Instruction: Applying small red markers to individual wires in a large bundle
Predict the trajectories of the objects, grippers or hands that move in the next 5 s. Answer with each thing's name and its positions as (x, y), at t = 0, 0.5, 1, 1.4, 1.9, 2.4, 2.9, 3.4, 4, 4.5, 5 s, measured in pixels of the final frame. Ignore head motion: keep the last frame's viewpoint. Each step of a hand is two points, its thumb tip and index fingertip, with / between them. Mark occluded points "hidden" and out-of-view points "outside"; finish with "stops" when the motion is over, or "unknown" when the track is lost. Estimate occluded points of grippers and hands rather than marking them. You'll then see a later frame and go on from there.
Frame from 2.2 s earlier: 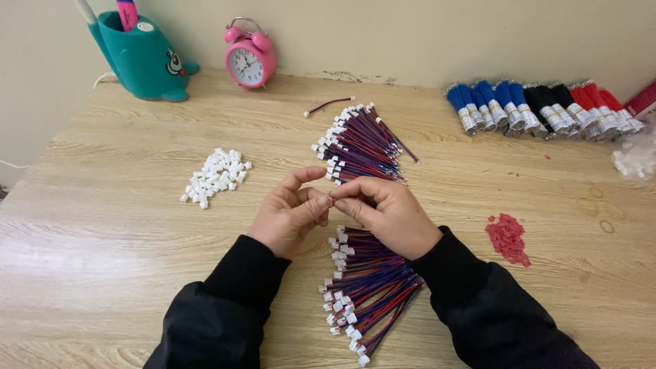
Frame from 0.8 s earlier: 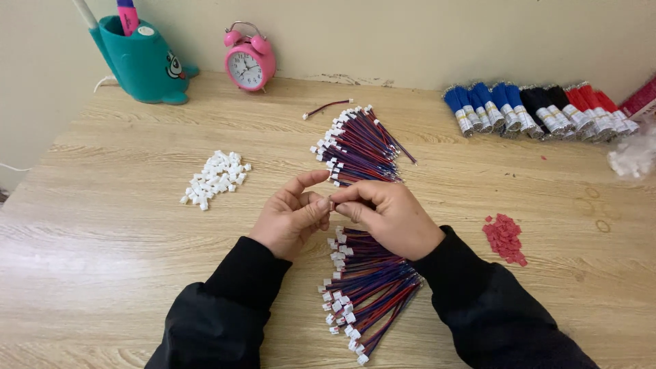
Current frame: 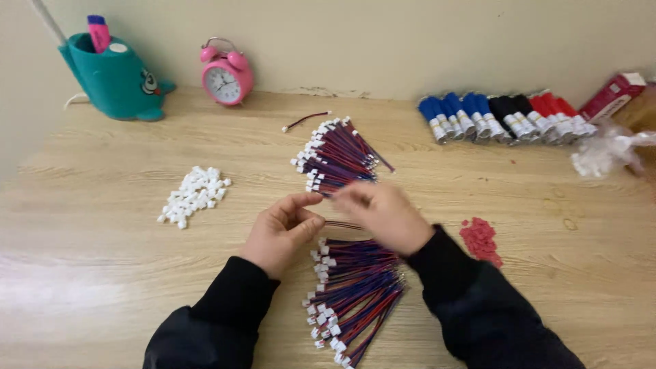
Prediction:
red and blue wire with white connector: (343, 224) (358, 232) (353, 248) hidden hidden hidden hidden hidden hidden hidden hidden
red and blue wire with white connector: (374, 152) (369, 147) (364, 142) (357, 228) (353, 223) (347, 228) (346, 220) (336, 213) (325, 204) (329, 209) (334, 211)
small red marker: hidden hidden hidden hidden hidden hidden hidden (358, 199) (313, 205) stops
left hand: (323, 224)/(320, 200) (361, 257)/(357, 236) (326, 222)/(326, 200) (322, 219)/(326, 211) (317, 211)/(320, 208) (317, 209)/(320, 208) (317, 211)/(320, 207) (311, 204)/(310, 200) (301, 197)/(303, 198) (301, 202)/(300, 192) (303, 205)/(299, 191)
right hand: (341, 202)/(332, 196) (380, 154)/(383, 159) (380, 156)/(381, 168) (386, 226)/(380, 216) (463, 230)/(459, 227) (429, 222)/(429, 219) (424, 212)/(430, 214) (363, 204)/(352, 188) (311, 209)/(309, 201) stops

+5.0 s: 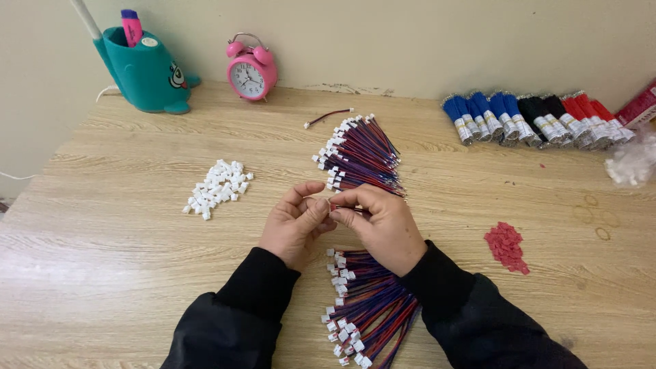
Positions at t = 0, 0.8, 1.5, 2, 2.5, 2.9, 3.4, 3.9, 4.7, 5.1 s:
red and blue wire with white connector: (357, 210) (356, 213) (362, 211) (362, 213) (366, 248) hidden hidden hidden hidden hidden
red and blue wire with white connector: hidden hidden hidden hidden (367, 197) (374, 195) (377, 195) (373, 201) (353, 197) (348, 203)
small red marker: hidden hidden hidden hidden hidden hidden hidden hidden (363, 188) (348, 203)
left hand: (324, 202)/(320, 188) (325, 203)/(322, 187) (334, 210)/(332, 188) (332, 210)/(327, 182) (328, 196)/(328, 185) (345, 196)/(339, 186) (352, 202)/(350, 191) (346, 207)/(349, 197) (333, 197)/(334, 193) (328, 196)/(327, 193)
right hand: (332, 209)/(329, 198) (334, 208)/(328, 203) (334, 217)/(329, 212) (341, 217)/(333, 208) (380, 227)/(366, 219) (508, 212)/(500, 203) (503, 232)/(484, 221) (445, 257)/(443, 251) (371, 190)/(362, 179) (344, 215)/(344, 196)

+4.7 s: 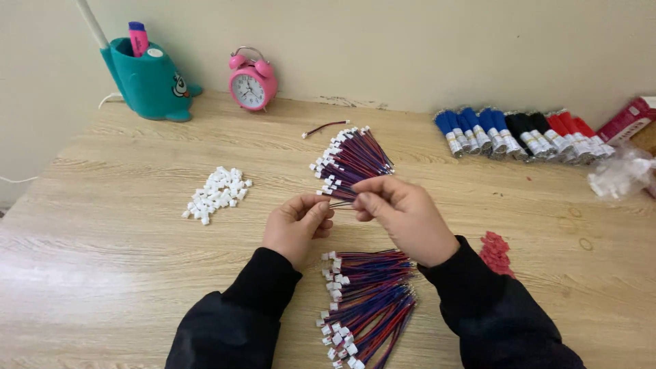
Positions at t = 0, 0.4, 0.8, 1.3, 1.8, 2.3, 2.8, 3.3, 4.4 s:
red and blue wire with white connector: (346, 204) (341, 210) (351, 214) (356, 218) (357, 218) (358, 220) (359, 219) (361, 224) (365, 245)
small red marker: (356, 195) (341, 210) (336, 211) (337, 214) (337, 214) (338, 218) (340, 217) hidden hidden
right hand: (363, 197)/(355, 187) (338, 221)/(338, 203) (338, 215)/(336, 208) (337, 217)/(332, 205) (336, 216)/(332, 209) (343, 222)/(335, 214) (344, 220)/(337, 213) (346, 220)/(336, 215) (450, 258)/(453, 254)

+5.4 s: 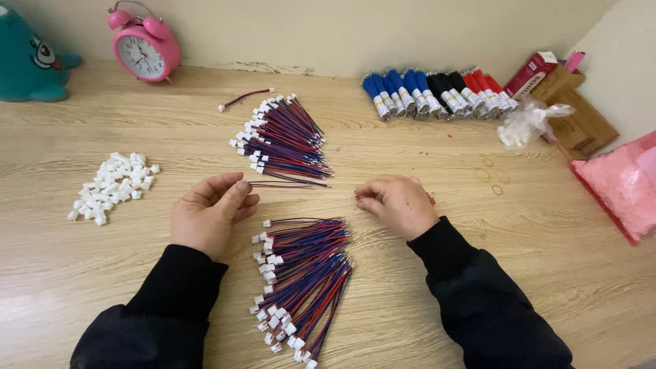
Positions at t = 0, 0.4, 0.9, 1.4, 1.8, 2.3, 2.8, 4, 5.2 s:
red and blue wire with white connector: (281, 183) (282, 183) (278, 183) (277, 187) (286, 193) (289, 198) (290, 195) (297, 204) (301, 216)
red and blue wire with white connector: hidden hidden hidden hidden hidden hidden hidden (283, 176) (266, 165)
small red marker: (357, 197) (332, 187) (290, 171) (266, 186) (259, 193) (263, 196) (263, 196) hidden hidden
small red marker: (370, 210) (370, 210) (370, 210) (370, 210) (370, 210) (370, 210) (370, 210) (370, 210) (374, 195)
left hand: (245, 184)/(240, 177) (249, 185)/(242, 178) (247, 184)/(248, 176) (248, 189)/(248, 179) (255, 194)/(248, 176) (257, 194)/(251, 172) (258, 197)/(254, 175) (250, 189)/(248, 170) (247, 190)/(246, 182)
right hand: (359, 201)/(355, 195) (355, 194)/(358, 195) (295, 182)/(290, 163) (266, 194)/(265, 175) (260, 197)/(253, 186) (262, 199)/(256, 192) (262, 201)/(264, 189) (279, 202)/(269, 198) (394, 210)/(399, 210)

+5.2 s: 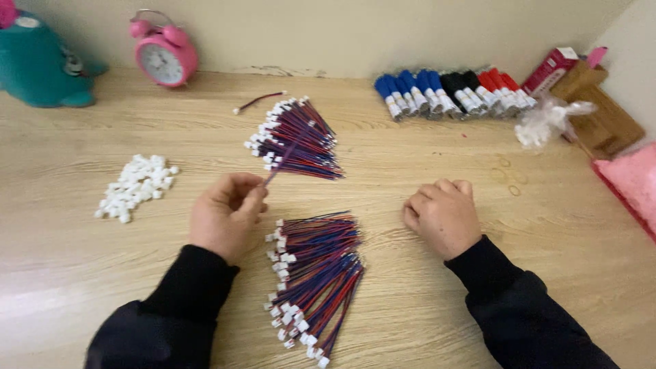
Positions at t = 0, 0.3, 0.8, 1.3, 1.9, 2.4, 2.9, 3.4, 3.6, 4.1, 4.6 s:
red and blue wire with white connector: (280, 165) (290, 177) (293, 189) (298, 188) (291, 189) (292, 190) (292, 193) (292, 193) (292, 195) (298, 196) (313, 213)
small red marker: (394, 195) (392, 191) (272, 188) (270, 184) (259, 188) (268, 190) (265, 194) (259, 192) (258, 193) (265, 194) hidden
left hand: (261, 190)/(261, 182) (271, 195)/(269, 180) (282, 190)/(280, 182) (276, 187)/(279, 190) (270, 188)/(274, 189) (270, 194)/(268, 178) (268, 192)/(267, 180) (266, 191)/(262, 178) (266, 191)/(260, 178) (271, 193)/(264, 179) (266, 172)/(264, 160)
right hand: (406, 210)/(412, 210) (402, 192)/(400, 188) (287, 185)/(282, 185) (277, 185)/(272, 184) (269, 193)/(265, 179) (280, 197)/(276, 184) (273, 200)/(269, 192) (271, 195)/(264, 187) (271, 197)/(261, 188) (278, 196)/(267, 191) (323, 203)/(311, 194)

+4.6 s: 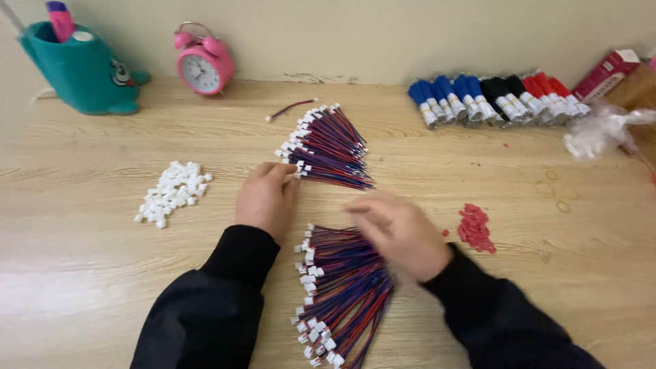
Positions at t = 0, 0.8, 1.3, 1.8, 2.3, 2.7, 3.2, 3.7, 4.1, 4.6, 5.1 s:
red and blue wire with white connector: hidden (341, 186) (336, 185) (320, 190) (330, 193) (334, 204) (337, 205) (338, 208) (339, 209) (339, 207) (346, 228)
small red marker: (446, 233) (404, 210) (374, 194) (332, 194) (318, 199) (312, 208) (313, 206) (313, 209) (315, 211) (313, 209) hidden
left hand: (296, 181)/(294, 169) (307, 184)/(306, 177) (305, 186)/(304, 180) (301, 194)/(299, 188) (311, 204)/(310, 195) (312, 203)/(308, 184) (311, 204)/(306, 186) (310, 204)/(304, 184) (314, 209)/(309, 189) (309, 206)/(304, 184) (298, 193)/(296, 175)
right hand: (355, 218)/(343, 208) (444, 235)/(448, 233) (381, 204)/(371, 192) (333, 202)/(329, 184) (321, 204)/(315, 192) (318, 209)/(310, 203) (316, 208)/(309, 196) (312, 215)/(308, 200) (315, 215)/(311, 203) (318, 212)/(313, 202) (332, 225)/(320, 219)

